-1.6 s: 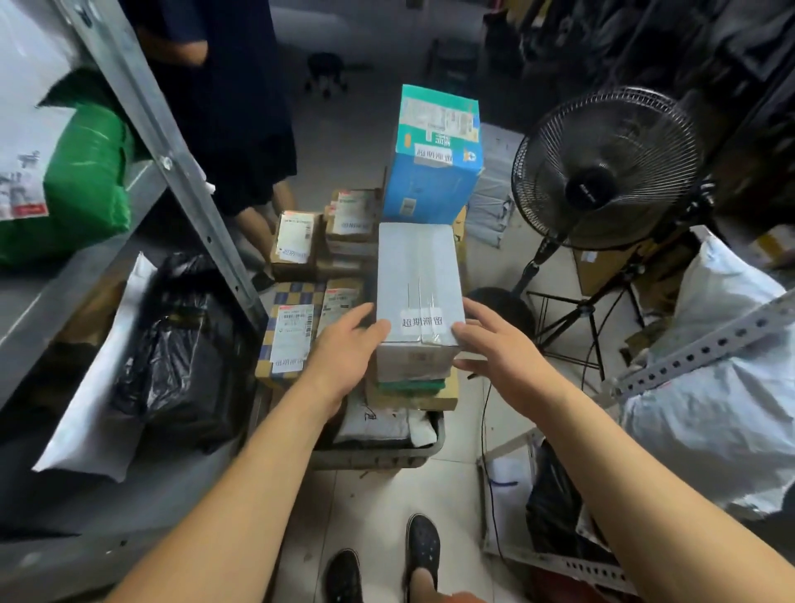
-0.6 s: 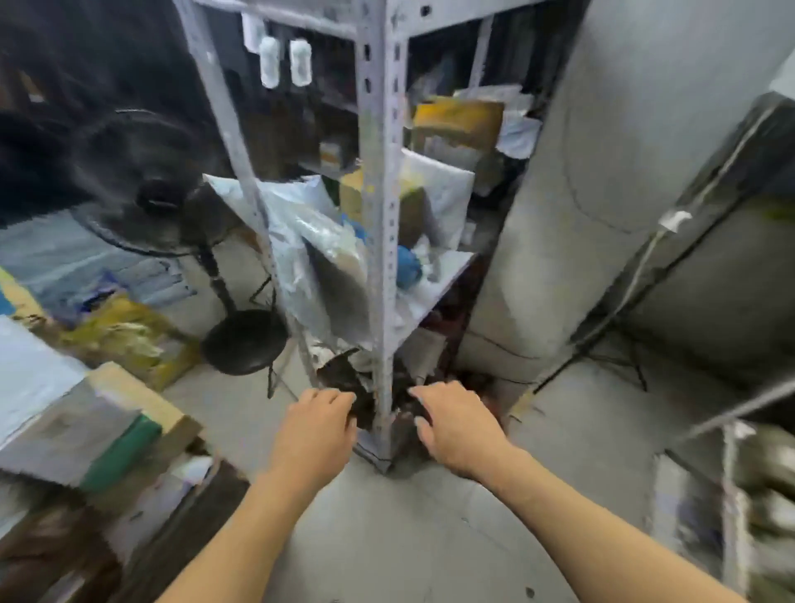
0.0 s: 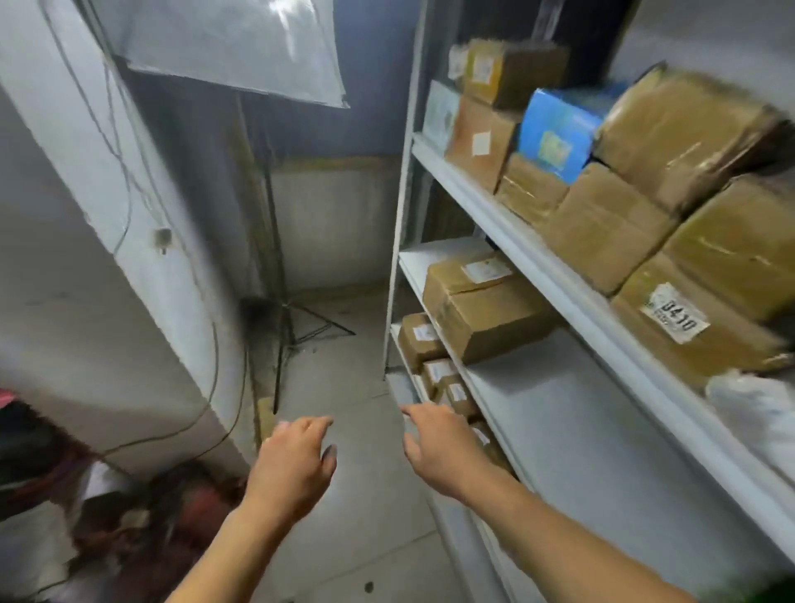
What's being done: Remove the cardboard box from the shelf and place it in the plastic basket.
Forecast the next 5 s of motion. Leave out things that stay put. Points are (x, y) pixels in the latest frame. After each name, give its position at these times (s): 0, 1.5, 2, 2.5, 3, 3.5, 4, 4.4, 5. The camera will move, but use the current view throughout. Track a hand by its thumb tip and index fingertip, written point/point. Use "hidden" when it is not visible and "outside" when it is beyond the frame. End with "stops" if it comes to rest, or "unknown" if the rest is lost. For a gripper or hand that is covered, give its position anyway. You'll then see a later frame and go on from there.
large taped cardboard box: (487, 302) (460, 312) (449, 313) (434, 319) (421, 335) (428, 342) (429, 338) (434, 329) (449, 283)
left hand: (334, 446)/(329, 418) (419, 295)/(414, 297) (415, 302)/(413, 279) (403, 361)/(407, 325) (388, 331)/(402, 292) (376, 288)/(388, 310) (377, 285)/(390, 276) (371, 289)/(377, 290) (398, 245)/(403, 238)
right hand: (406, 430)/(406, 409) (462, 339)/(489, 365) (441, 335)/(479, 356) (435, 281)/(445, 314) (441, 329)/(459, 345) (446, 384)/(450, 370) (413, 323)/(422, 336) (438, 341)/(455, 349) (425, 284)/(459, 276)

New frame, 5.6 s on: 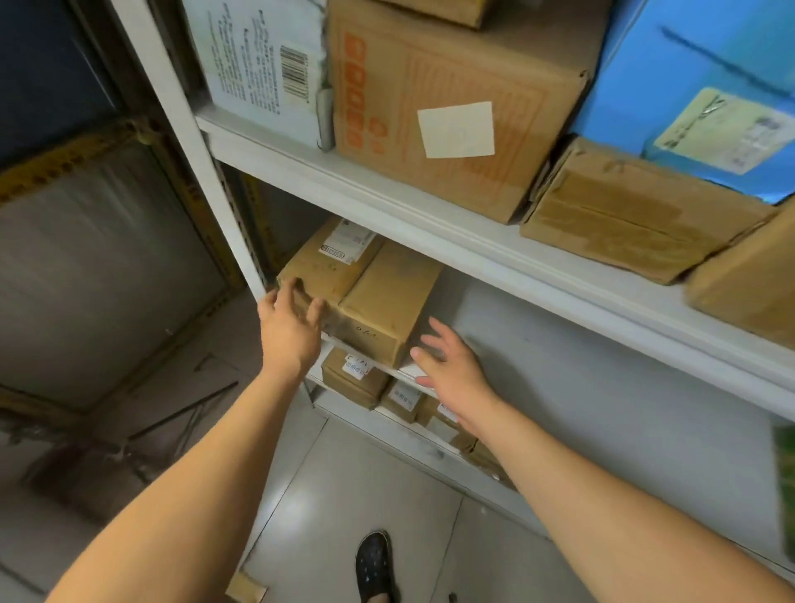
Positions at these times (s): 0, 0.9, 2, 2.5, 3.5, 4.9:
large taped cardboard box: (363, 286) (378, 280) stops
green and brown box: (785, 485) (785, 485) outside outside (605, 410) (478, 352)
left hand: (323, 296)/(299, 278) outside/(739, 584) outside outside (669, 497)/(622, 470) (371, 451)/(358, 435)
right hand: (416, 349)/(430, 315) outside outside outside (725, 521)/(696, 497) (415, 475)/(419, 454)

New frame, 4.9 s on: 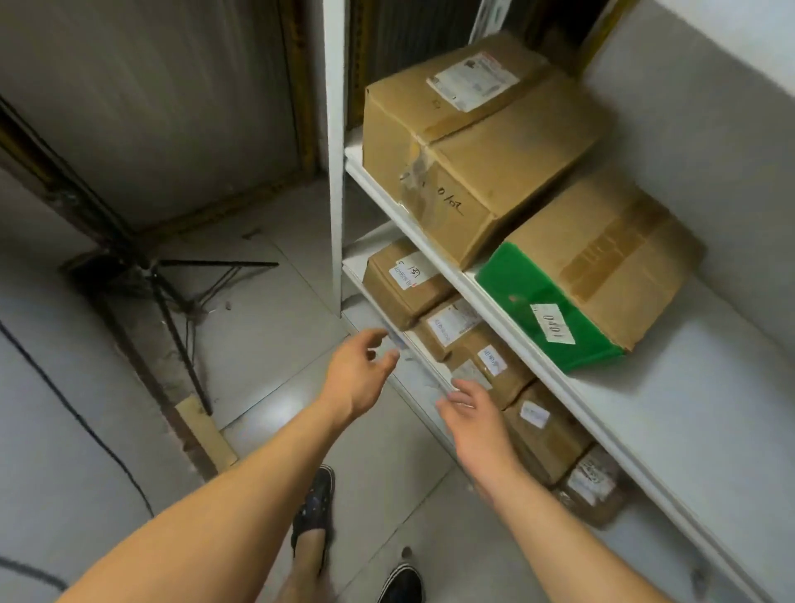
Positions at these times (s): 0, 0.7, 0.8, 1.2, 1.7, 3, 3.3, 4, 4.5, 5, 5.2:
cardboard box marked 8685: (406, 281) (411, 273) (409, 272) (385, 276) (334, 366) hidden hidden hidden hidden hidden hidden
left hand: (398, 349)/(388, 330) (396, 275)/(370, 255) (394, 274)/(378, 260) (364, 304)/(346, 289) (333, 436)/(303, 397) unknown
right hand: (438, 399)/(449, 380) (395, 296)/(420, 302) (392, 293)/(420, 299) (388, 316)/(406, 310) (373, 431)/(381, 371) unknown

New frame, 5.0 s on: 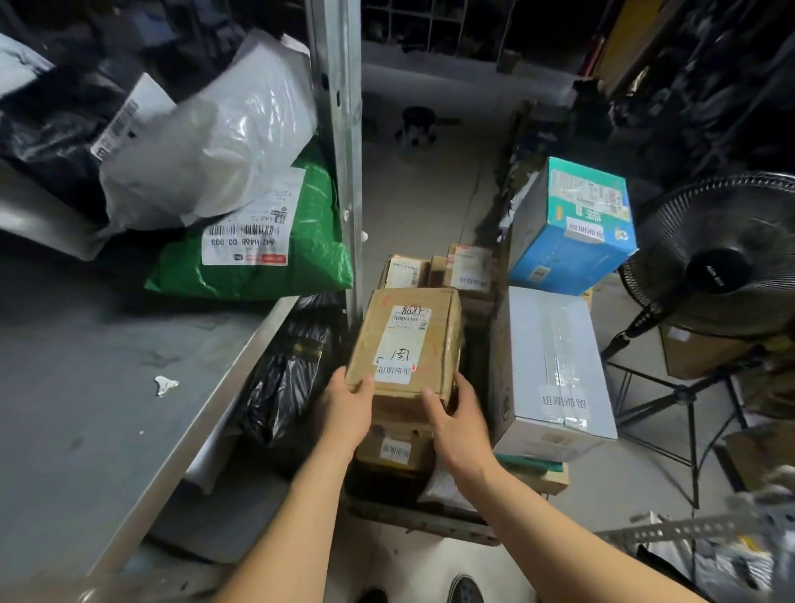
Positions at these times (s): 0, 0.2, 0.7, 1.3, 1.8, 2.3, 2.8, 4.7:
left hand: (367, 371)/(361, 368) (375, 378)/(364, 360) (425, 489)/(431, 467) outside unknown
right hand: (425, 387)/(446, 364) (424, 399)/(443, 372) (476, 521)/(470, 487) outside unknown

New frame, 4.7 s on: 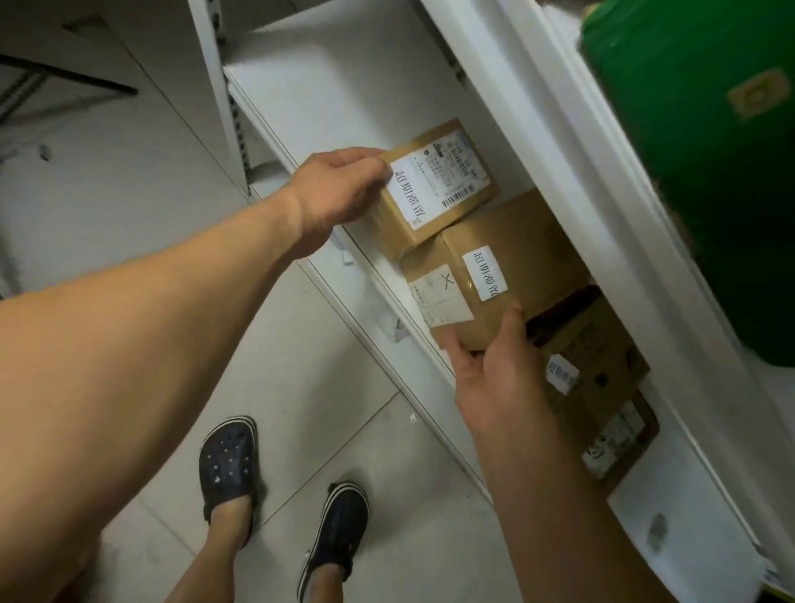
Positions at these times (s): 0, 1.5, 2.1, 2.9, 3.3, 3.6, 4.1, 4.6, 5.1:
small cardboard box with large white label: (430, 187) (195, 335) hidden hidden hidden hidden hidden hidden hidden
cardboard box with X-marked label: (497, 274) (381, 336) hidden hidden hidden hidden hidden hidden hidden
left hand: (383, 173)/(396, 166) (68, 439)/(100, 375) unknown
right hand: (520, 283)/(491, 312) (453, 436)/(471, 348) unknown

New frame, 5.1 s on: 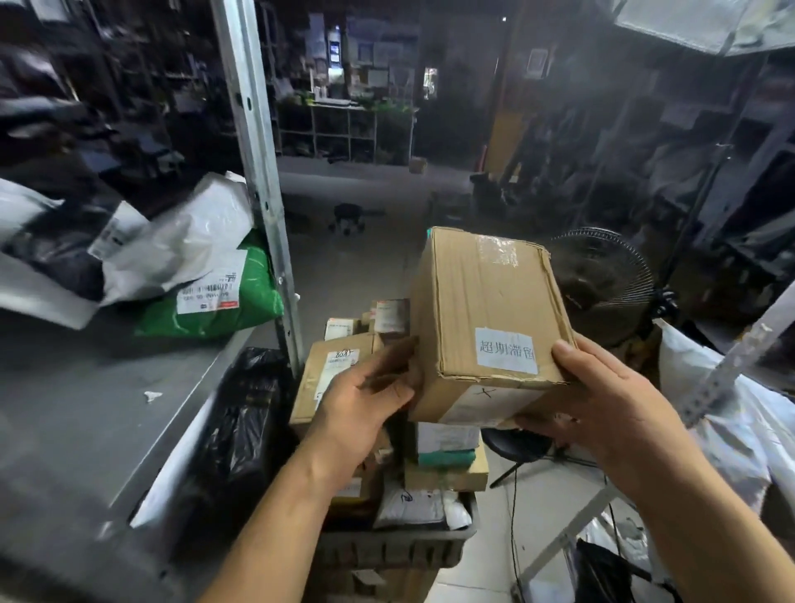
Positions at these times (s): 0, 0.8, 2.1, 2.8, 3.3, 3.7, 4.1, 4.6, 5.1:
cardboard box with X-marked label: (489, 326) (362, 347) (377, 343) (377, 343) hidden hidden hidden hidden hidden
left hand: (411, 382)/(415, 346) (315, 365)/(325, 354) (328, 375)/(326, 362) outside/(539, 588) outside unknown
right hand: (562, 346)/(540, 324) (398, 337)/(393, 347) (420, 371)/(421, 353) outside outside unknown

